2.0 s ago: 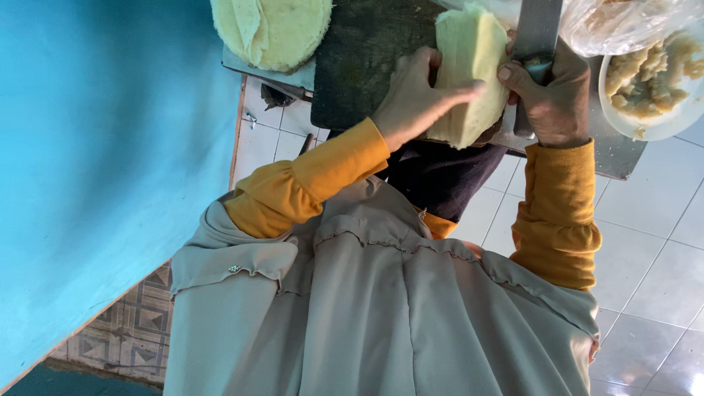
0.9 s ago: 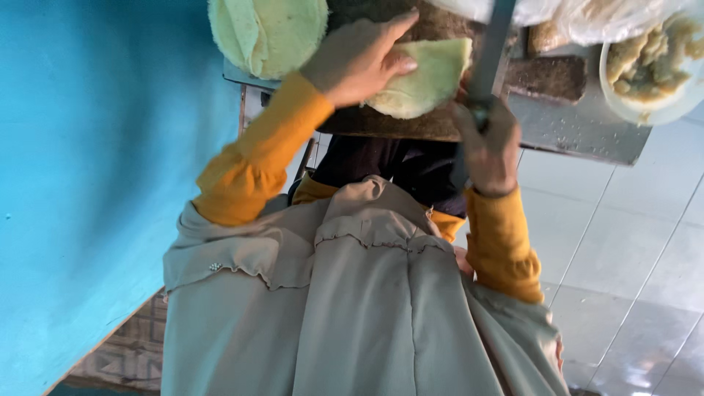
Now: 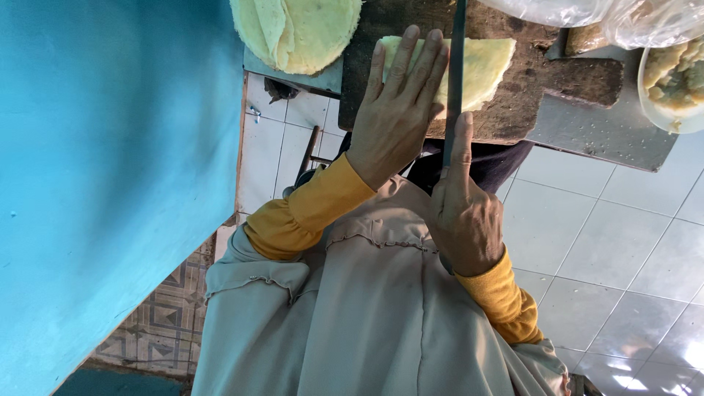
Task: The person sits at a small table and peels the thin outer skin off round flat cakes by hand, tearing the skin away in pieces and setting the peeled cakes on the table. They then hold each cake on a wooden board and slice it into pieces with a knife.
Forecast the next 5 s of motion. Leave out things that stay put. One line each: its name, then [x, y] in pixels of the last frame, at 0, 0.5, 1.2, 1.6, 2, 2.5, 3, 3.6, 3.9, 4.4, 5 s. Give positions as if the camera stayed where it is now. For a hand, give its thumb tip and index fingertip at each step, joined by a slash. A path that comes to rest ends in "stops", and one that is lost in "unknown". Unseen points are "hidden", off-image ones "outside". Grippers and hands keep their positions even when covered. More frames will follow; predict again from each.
large kitchen knife: [453, 105] [451, 104] [448, 107] [447, 86] [448, 107] [448, 116] [448, 107] [444, 123] [444, 86] [443, 94] [436, 84]
left hand: [445, 100]/[442, 47] [421, 90]/[427, 31] [436, 71]/[429, 39] [430, 73]/[424, 35] [427, 75]/[427, 36] [424, 72]/[428, 31] [425, 70]/[433, 37] [439, 70]/[432, 31] [437, 73]/[433, 38] [437, 71]/[430, 29] [432, 69]/[424, 28]
right hand: [441, 178]/[473, 120] [436, 178]/[468, 119] [449, 194]/[469, 129] [447, 160]/[469, 91] [451, 186]/[468, 124] [444, 190]/[464, 128] [446, 184]/[467, 127] [440, 199]/[462, 139] [435, 167]/[459, 108] [417, 181]/[458, 120] [429, 166]/[451, 105]

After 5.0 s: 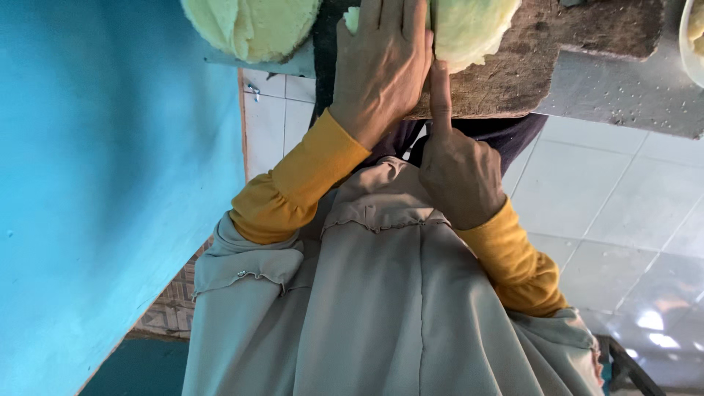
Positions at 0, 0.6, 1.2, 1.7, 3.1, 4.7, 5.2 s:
large kitchen knife: [433, 49] [439, 61] [433, 100] [432, 73] [448, 100] [592, 93] [574, 78]
half-round pale layered cake: [442, 29] [445, 33] [456, 42] [483, 27] [483, 27] hidden hidden
round pale flat cake: [250, 22] [250, 22] [250, 22] [250, 22] [250, 22] [250, 22] [318, 28]
left hand: [428, 31]/outside [431, 22]/outside [428, 28]/[411, 3] [426, 34]/outside outside unknown
right hand: [431, 143]/[451, 73] [443, 153]/[454, 92] [437, 166]/[452, 109] [440, 163]/[452, 105] [469, 160]/[484, 105] [540, 156]/[556, 126] [525, 147]/[543, 118]

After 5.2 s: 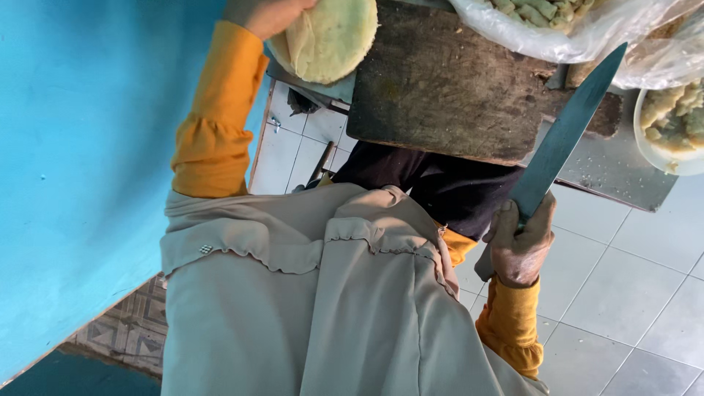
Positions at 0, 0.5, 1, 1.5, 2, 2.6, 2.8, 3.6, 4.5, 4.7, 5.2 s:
large kitchen knife: [556, 152] [548, 154] [581, 168] [508, 126] [558, 134] [573, 160] [514, 158] [449, 131] stops
round pale flat cake: [368, 57] [417, 75] [460, 91] [457, 90] [461, 95] [448, 110] [443, 101] [453, 105] [457, 108] stops
right hand: [513, 204]/[529, 181] [512, 202]/[520, 189] [531, 213]/[537, 206] [483, 183]/[501, 164] [505, 184]/[520, 166] [518, 210]/[529, 192] [482, 222]/[506, 192] [428, 199]/[465, 147] [426, 197]/[458, 150] [432, 205]/[461, 152] [435, 209]/[461, 152]

